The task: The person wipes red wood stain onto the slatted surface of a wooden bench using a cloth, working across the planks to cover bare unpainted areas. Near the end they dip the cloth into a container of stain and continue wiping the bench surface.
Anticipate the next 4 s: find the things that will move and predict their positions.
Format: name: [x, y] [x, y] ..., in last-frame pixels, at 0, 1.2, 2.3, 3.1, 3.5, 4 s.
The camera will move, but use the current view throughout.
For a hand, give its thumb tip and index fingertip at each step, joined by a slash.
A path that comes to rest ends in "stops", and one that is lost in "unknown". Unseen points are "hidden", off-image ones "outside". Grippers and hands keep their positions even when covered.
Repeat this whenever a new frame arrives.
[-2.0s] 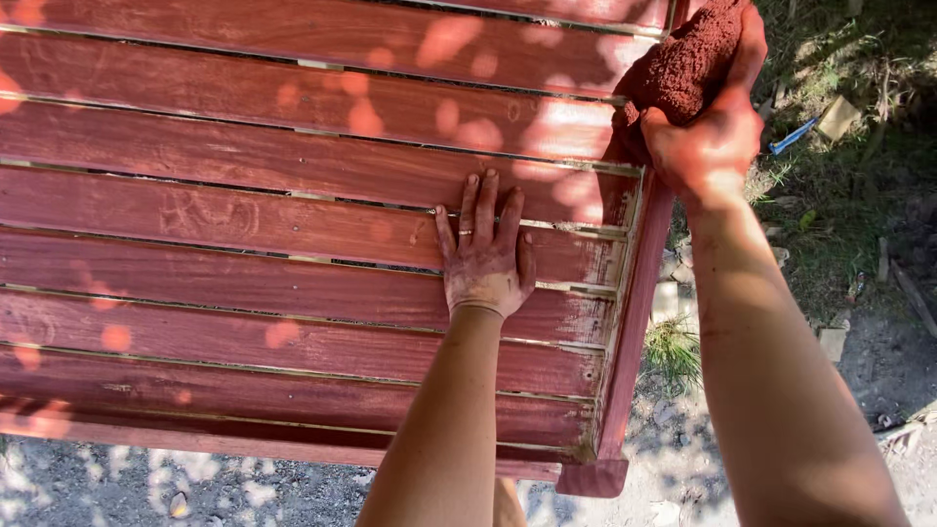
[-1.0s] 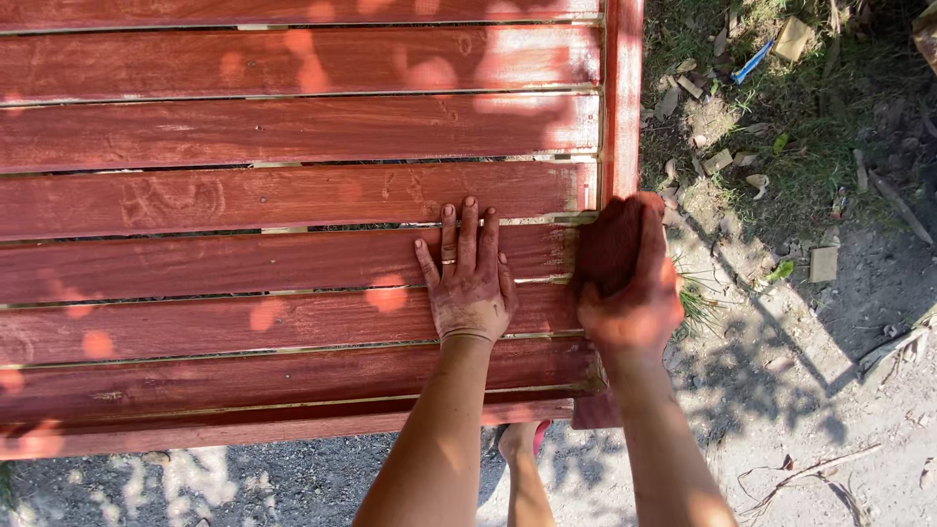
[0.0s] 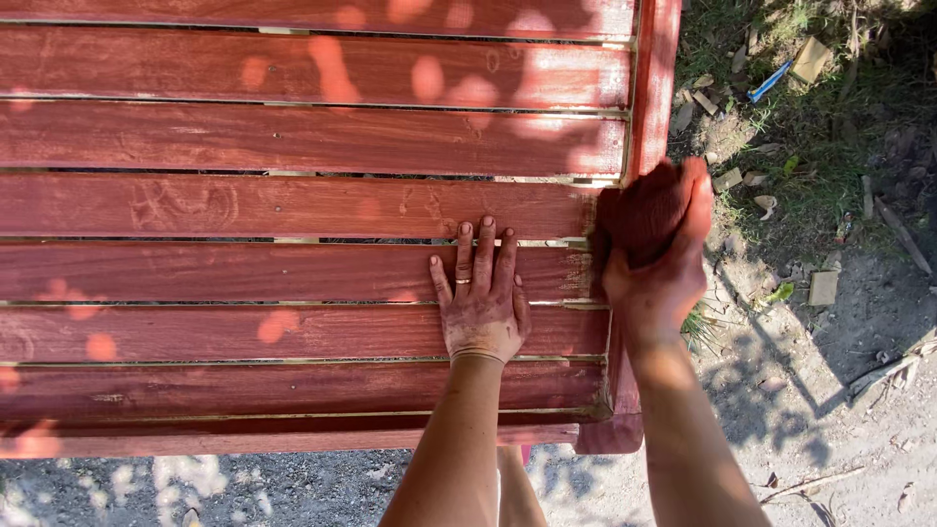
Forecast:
red-stained cloth: [644, 215] [580, 20] [582, 53] [528, 311] [463, 347] [459, 279]
left hand: [515, 279]/[509, 229] [470, 262]/[455, 214] [472, 255]/[458, 206] [428, 305]/[421, 266] [461, 283]/[447, 272] [484, 292]/[459, 266]
right hand: [619, 228]/[711, 189] [562, 81]/outside [559, 106]/[577, 41] [515, 336]/[548, 287] [487, 339]/[521, 303] [607, 319]/[603, 327]

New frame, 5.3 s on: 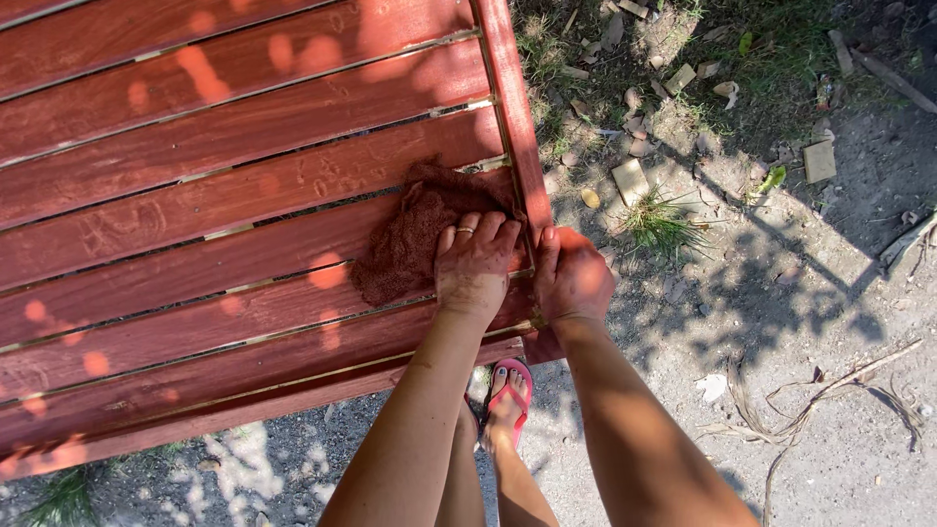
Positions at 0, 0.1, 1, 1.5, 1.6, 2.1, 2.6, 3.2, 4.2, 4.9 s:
red-stained cloth: [425, 234] [412, 232] [466, 276] [462, 275] [453, 278] [459, 281] [459, 280] [447, 279] [476, 267] [461, 273]
left hand: [502, 257]/[512, 227] [474, 264]/[488, 229] [543, 344]/[551, 319] [508, 341]/[515, 337] [504, 347]/[518, 318] [554, 324]/[553, 316] [561, 339]/[557, 327] [520, 304]/[526, 301] [566, 316]/[557, 302] [555, 310]/[547, 300]
right hand: [548, 229]/[545, 237] [551, 226]/[548, 239] [560, 216]/[558, 233] [559, 215]/[557, 232] [559, 218]/[554, 231] [556, 214]/[555, 225] [557, 211]/[558, 232] [555, 210]/[558, 231] [577, 204]/[572, 222] [571, 204]/[574, 229]

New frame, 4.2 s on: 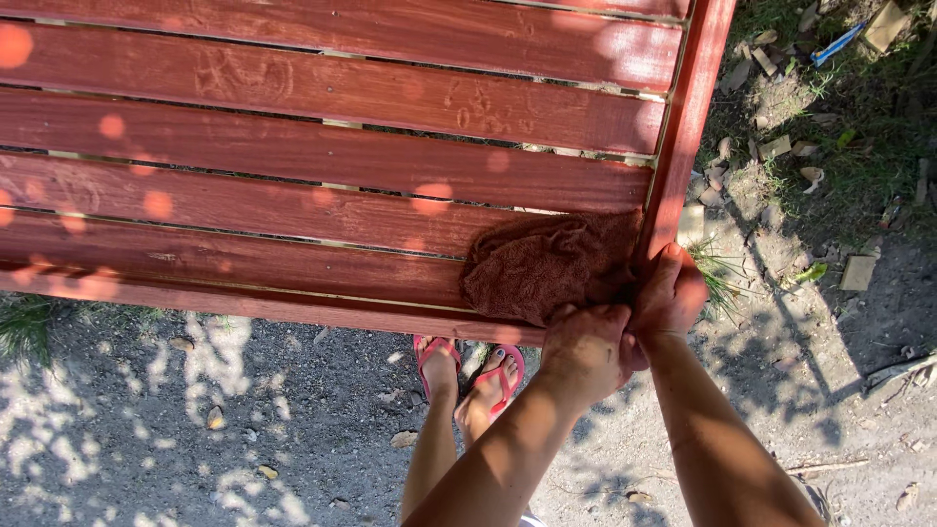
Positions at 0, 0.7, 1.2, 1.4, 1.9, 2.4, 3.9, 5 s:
red-stained cloth: [549, 268] [541, 270] [531, 258] [532, 259] [364, 155] [593, 182] [558, 214] [90, 197]
left hand: [622, 346]/[618, 330] [623, 339]/[617, 326] [607, 276]/[626, 228] [588, 312]/[609, 269] [403, 191]/[385, 149] [650, 224]/[663, 178] [355, 196]/[349, 178] [42, 267]/[10, 245]
right hand: [675, 247]/[653, 260] [667, 244]/[651, 266] [657, 248]/[634, 263] [653, 247]/[635, 258] [644, 247]/[626, 261] [638, 248]/[629, 261] [508, 247]/[586, 185] [107, 286]/[76, 262]

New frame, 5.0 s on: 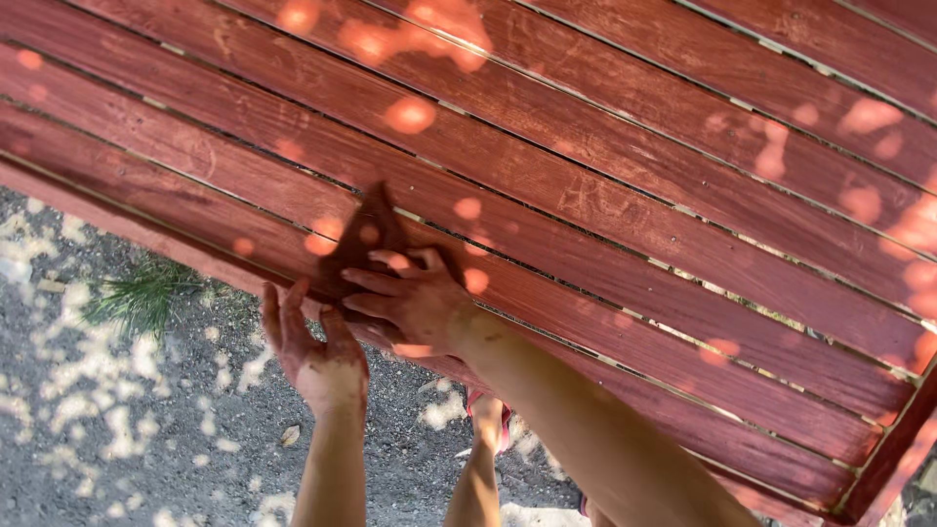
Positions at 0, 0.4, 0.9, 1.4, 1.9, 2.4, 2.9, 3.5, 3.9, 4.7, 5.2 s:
red-stained cloth: [378, 256] [652, 360] [554, 309] [433, 255] [429, 247] [344, 188] [355, 199] [158, 135] outside outside outside
left hand: [328, 311]/[305, 282] [357, 295]/[321, 303] [350, 305]/[327, 293] [352, 303]/[327, 293] [359, 298]/[332, 288] [365, 291]/[313, 286] [97, 178]/[56, 199] outside outside outside outside
right hand: [368, 341]/[345, 309] [666, 442]/[636, 404] [558, 365]/[536, 354] [450, 312]/[396, 284] [436, 299]/[395, 263] [323, 226]/[301, 181] [345, 249]/[323, 203] [178, 200]/[117, 165] outside outside outside

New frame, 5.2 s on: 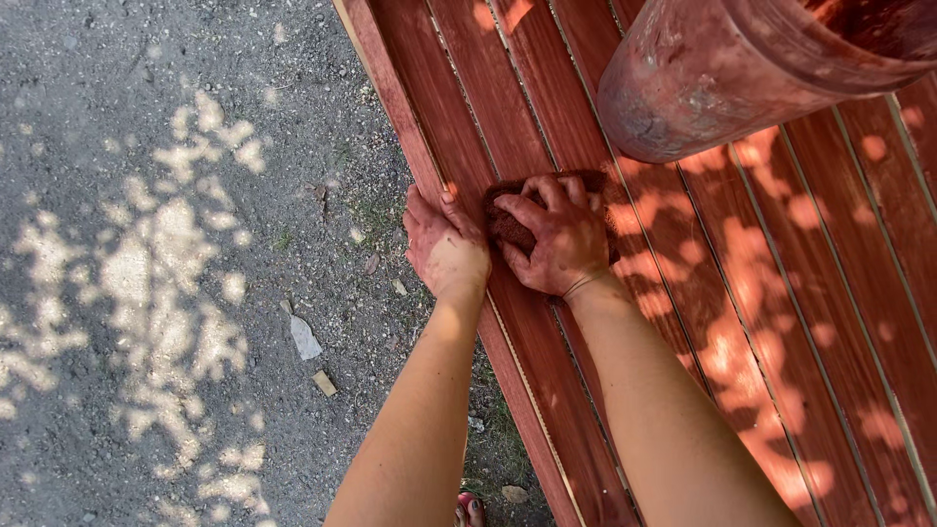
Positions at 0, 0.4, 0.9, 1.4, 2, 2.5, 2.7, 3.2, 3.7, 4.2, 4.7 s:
red-stained cloth: [539, 215] [514, 177] [455, 45] [449, 106] [570, 280] [796, 112] [684, 160] [643, 187] [626, 180] [673, 149] [733, 135]
left hand: [443, 188]/[404, 181] [446, 213]/[409, 208] [443, 255]/[408, 251] [444, 264]/[408, 257] [481, 215]/[441, 171] [833, 147]/[817, 94] [646, 185]/[648, 142] [665, 210]/[675, 152] [681, 167]/[675, 129] [690, 85]/[668, 91] [786, 32]/[746, 125]
right hand: [499, 244]/[496, 198] [476, 207]/[475, 160] [410, 75]/[406, 23] [408, 140]/[408, 86] [540, 269]/[571, 234] [844, 106]/[851, 91] [761, 179]/[768, 144] [769, 184]/[776, 152] [779, 177]/[787, 149] [657, 210]/[732, 135] [726, 161]/[812, 115]

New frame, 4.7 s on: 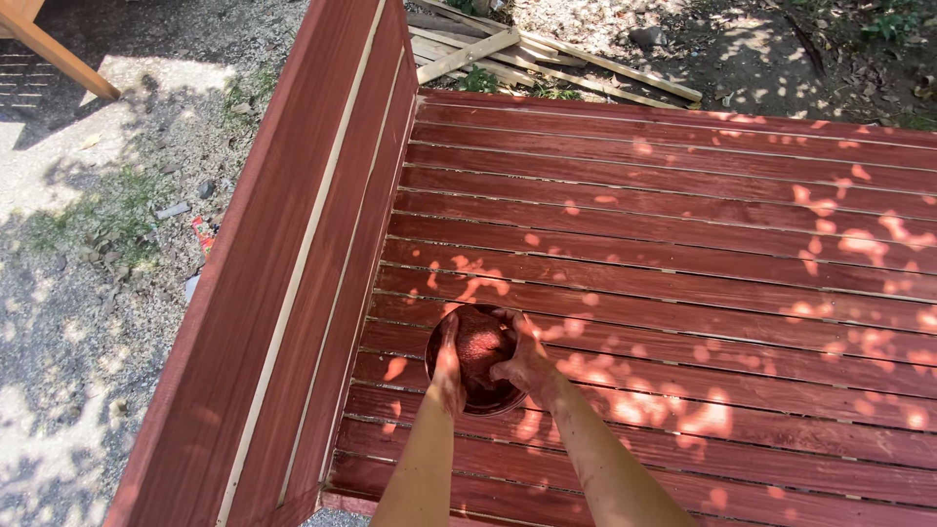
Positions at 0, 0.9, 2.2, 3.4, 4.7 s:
red-stained cloth: [480, 348] [475, 373] [476, 385] [474, 361] [484, 364]
left hand: [452, 312]/[481, 320] [449, 336]/[469, 332] [460, 336]/[469, 345] [448, 335]/[475, 333] [465, 332]/[465, 333]
right hand: [488, 374]/[490, 315] [458, 336]/[448, 325] [482, 318]/[475, 331] [463, 326]/[472, 315] [480, 334]/[480, 317]

